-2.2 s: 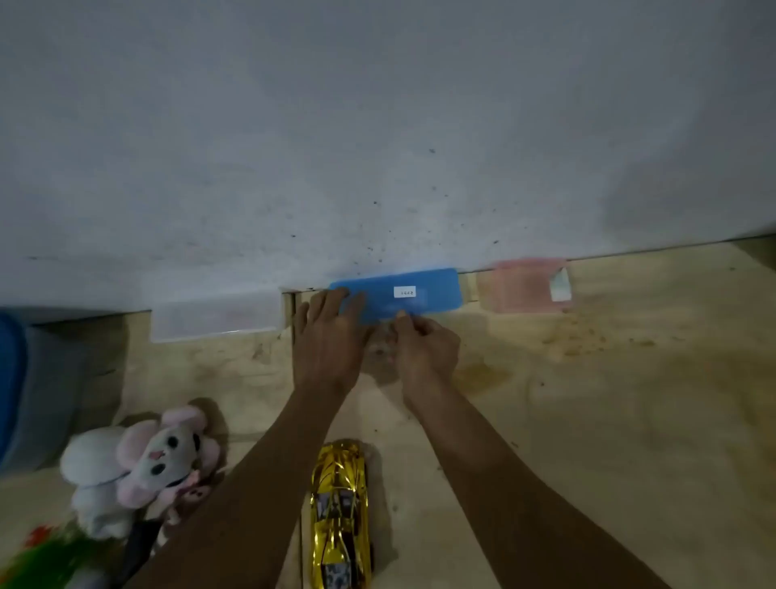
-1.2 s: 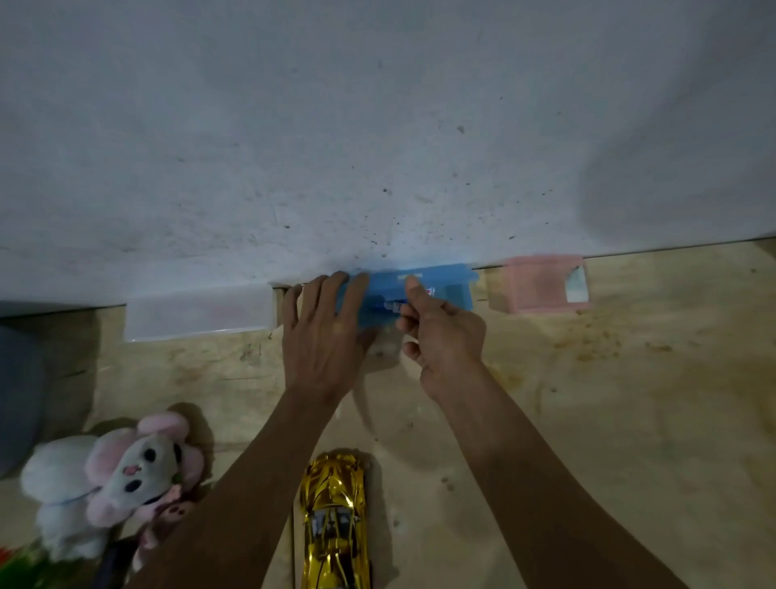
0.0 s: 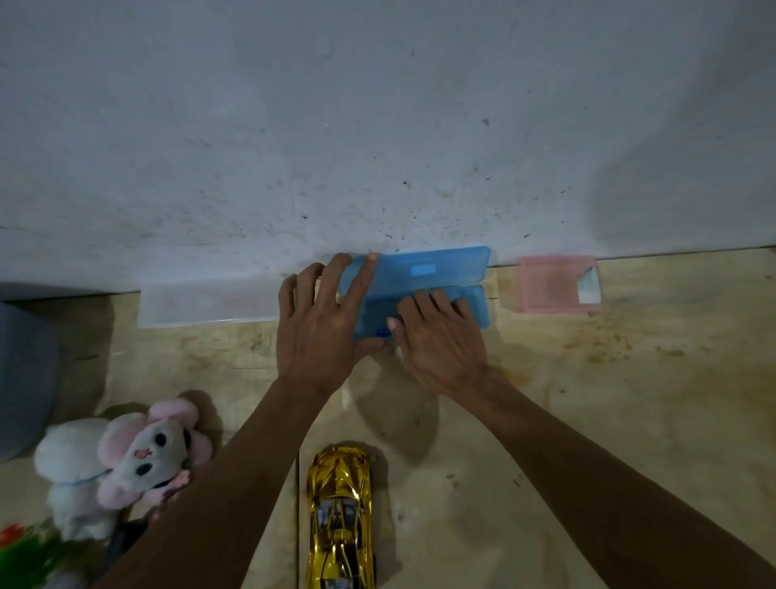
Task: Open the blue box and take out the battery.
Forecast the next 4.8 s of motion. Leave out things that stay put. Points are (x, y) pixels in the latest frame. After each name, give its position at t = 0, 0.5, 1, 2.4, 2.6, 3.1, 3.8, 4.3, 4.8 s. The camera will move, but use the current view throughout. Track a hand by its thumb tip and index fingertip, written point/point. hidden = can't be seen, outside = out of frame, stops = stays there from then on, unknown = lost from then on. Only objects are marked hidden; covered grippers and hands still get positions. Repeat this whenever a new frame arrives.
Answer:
blue and white battery: (386, 332) (395, 322) (415, 368) (448, 412) stops
left hand: (379, 342)/(361, 257) (382, 343)/(361, 258) (383, 340)/(361, 256) (382, 338)/(363, 256) (382, 339)/(362, 256) (381, 335)/(362, 259) (377, 319)/(363, 293) (374, 320)/(362, 294) (228, 343)/(208, 310)
right hand: (397, 316)/(415, 320) (397, 304)/(420, 315) (413, 358)/(438, 368) (470, 359)/(476, 334) (467, 363)/(471, 342) (461, 351)/(480, 316) (456, 305)/(459, 287) (448, 305)/(455, 294) (315, 351)/(319, 334)

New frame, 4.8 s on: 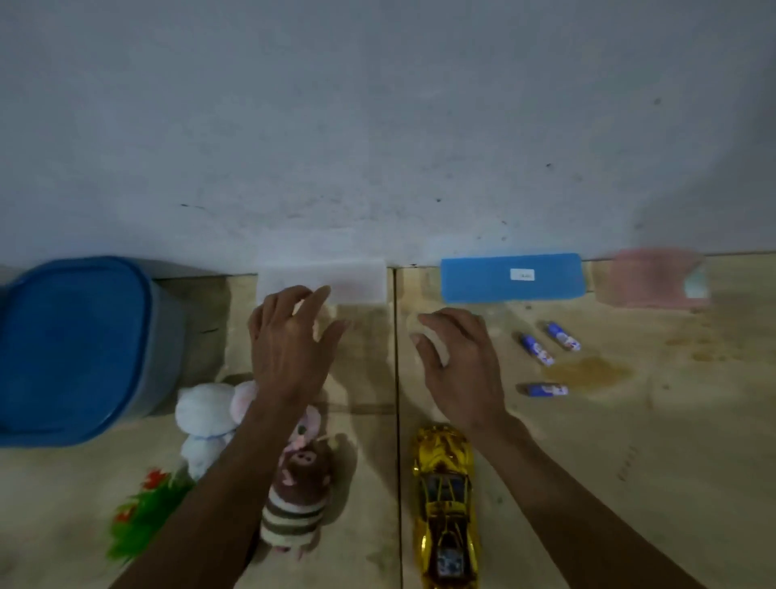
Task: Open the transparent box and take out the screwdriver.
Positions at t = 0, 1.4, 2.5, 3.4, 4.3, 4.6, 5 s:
transparent plastic box: (323, 283) (337, 286) (340, 282) (333, 287) (334, 288) (334, 286) (334, 295)
red and clear screwdriver: hidden hidden hidden (315, 299) (320, 307) (331, 290) (455, 331)
left hand: (341, 321)/(321, 291) (295, 316)/(281, 283) (301, 313)/(283, 278) (296, 323)/(271, 252) (294, 322)/(270, 250) (294, 325)/(270, 251) (322, 320)/(285, 254)
right hand: (422, 332)/(424, 317) (313, 294)/(315, 311) (313, 287)/(316, 304) (320, 258)/(320, 263) (324, 296)/(328, 295) (325, 283)/(329, 283) (457, 307)/(454, 301)

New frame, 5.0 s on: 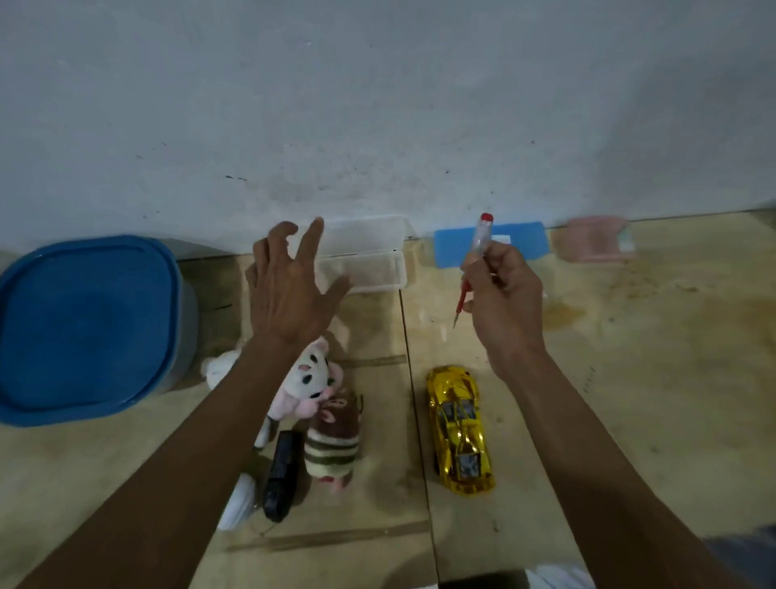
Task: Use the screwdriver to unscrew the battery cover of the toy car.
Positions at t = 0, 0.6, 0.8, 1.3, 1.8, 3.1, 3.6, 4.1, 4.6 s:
red and clear screwdriver: (473, 267) (601, 374) (624, 382) (673, 387) (747, 539) outside outside outside outside
gold toy car: (460, 429) (463, 421) (462, 420) (540, 452) (519, 551) outside outside outside outside
black battery cover: hidden hidden hidden hidden (511, 523) outside outside outside outside
left hand: (350, 277)/(314, 222) (509, 441)/(483, 388) (483, 444)/(483, 388) (612, 476)/(561, 410) (491, 532)/(499, 467) outside outside outside outside
right hand: (472, 250)/(469, 246) (597, 352)/(597, 349) (614, 361)/(620, 358) (663, 356)/(664, 350) (722, 471)/(724, 453) unknown

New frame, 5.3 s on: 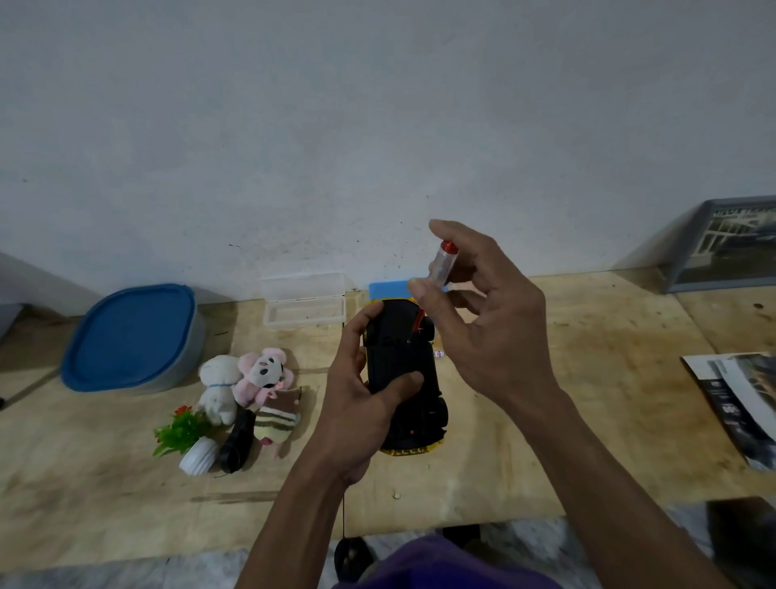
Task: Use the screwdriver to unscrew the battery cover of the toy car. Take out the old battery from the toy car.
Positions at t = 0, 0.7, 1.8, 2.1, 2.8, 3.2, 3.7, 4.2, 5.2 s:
red and clear screwdriver: (432, 289) (452, 275) (408, 346) (385, 367) (389, 413) (453, 350) (438, 380) (457, 383) hidden
gold toy car: (404, 376) (391, 385) (375, 396) (353, 415) (340, 444) (364, 392) (362, 385) (373, 380) (400, 364)
black battery cover: (403, 366) (390, 375) (374, 386) (351, 405) (339, 434) (421, 369) (414, 398) stops
blue and white battery: hidden hidden hidden hidden hidden (360, 378) (358, 373) (369, 367) (396, 352)
blue and white battery: hidden hidden hidden hidden hidden (362, 388) (360, 382) (371, 376) (399, 362)
blue and white battery: hidden hidden hidden hidden hidden (364, 396) (363, 390) (373, 385) (402, 372)
left hand: (419, 380)/(391, 307) (406, 394)/(376, 317) (393, 413)/(364, 329) (371, 434)/(344, 350) (354, 464)/(336, 384) (382, 405)/(351, 346) (378, 397)/(347, 344) (388, 393)/(359, 338) (418, 383)/(385, 319)
right hand: (422, 276)/(439, 221) (433, 274)/(420, 253) (381, 355)/(376, 351) (360, 379)/(356, 384) (357, 410)/(352, 412) (435, 355)/(444, 364) (425, 386)/(429, 387) (456, 390)/(451, 393) (437, 336)/(433, 333)

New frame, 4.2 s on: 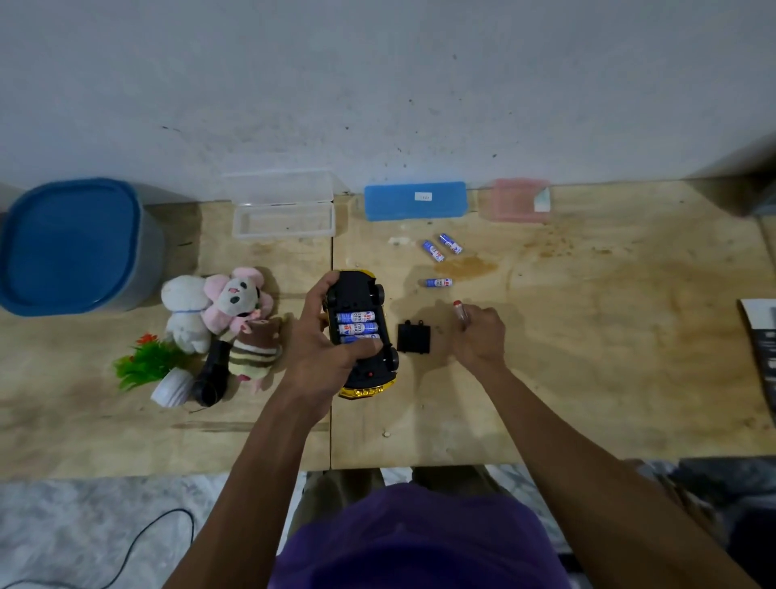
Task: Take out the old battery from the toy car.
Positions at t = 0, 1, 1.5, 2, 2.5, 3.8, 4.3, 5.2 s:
red and clear screwdriver: (464, 321) hidden hidden hidden hidden (442, 352) stops
gold toy car: (360, 333) (394, 330) (368, 299) (325, 299) (337, 308) (337, 314) (347, 317) (321, 307)
blue and white battery: (355, 317) (389, 313) (363, 283) (321, 278) (335, 279) (358, 265) (365, 265) (429, 257)
blue and white battery: (358, 328) (392, 327) (367, 299) (324, 297) (334, 303) hidden (340, 311) (436, 282)
blue and white battery: (360, 339) (396, 340) (369, 317) (326, 314) (336, 321) (335, 328) (348, 329) (321, 317)
left hand: (379, 350)/(344, 278) (416, 354)/(375, 265) (397, 334)/(349, 223) (356, 333)/(304, 221) (360, 339)/(315, 223) (352, 356)/(323, 223) (360, 361)/(335, 233) (344, 365)/(300, 224)
right hand: (462, 326)/(456, 329) (447, 294)/(442, 288) (407, 287)/(388, 270) (362, 274)/(352, 269) (356, 266)/(353, 259) (314, 303)/(318, 302) (321, 292)/(321, 299) (398, 209)/(384, 251)

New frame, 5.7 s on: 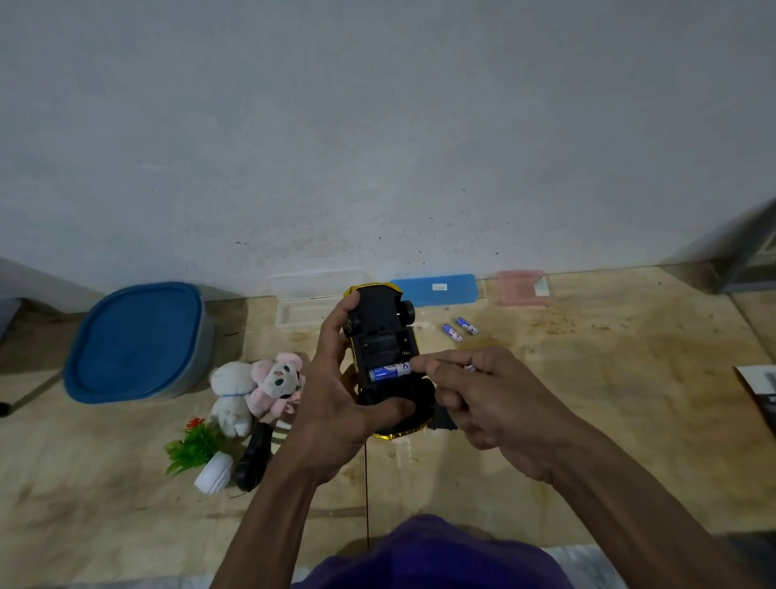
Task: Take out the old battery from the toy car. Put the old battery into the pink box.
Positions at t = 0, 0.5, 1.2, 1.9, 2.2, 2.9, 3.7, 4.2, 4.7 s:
gold toy car: (387, 359) (383, 357) (391, 360) (374, 387) (367, 413) (408, 409) (389, 412) stops
blue and white battery: hidden hidden (460, 362) (481, 392) hidden hidden hidden hidden hidden
blue and white battery: hidden hidden (457, 369) (468, 396) hidden hidden hidden hidden hidden
blue and white battery: (389, 372) (388, 368) (392, 365) (471, 371) hidden hidden hidden hidden hidden
left hand: (408, 411)/(368, 299) (408, 406)/(360, 298) (406, 409)/(376, 301) (387, 438)/(355, 332) (377, 454)/(352, 364) (426, 443)/(401, 370) (473, 383)/(461, 354) (517, 301)/(503, 277) (524, 299)/(512, 284)
right hand: (427, 364)/(405, 368) (430, 361)/(407, 365) (405, 357)/(409, 335) (463, 328)/(453, 352) (463, 366)/(456, 393) (485, 356)/(488, 381) (583, 341)/(579, 352) (539, 299)/(539, 303) (540, 293)/(533, 305)

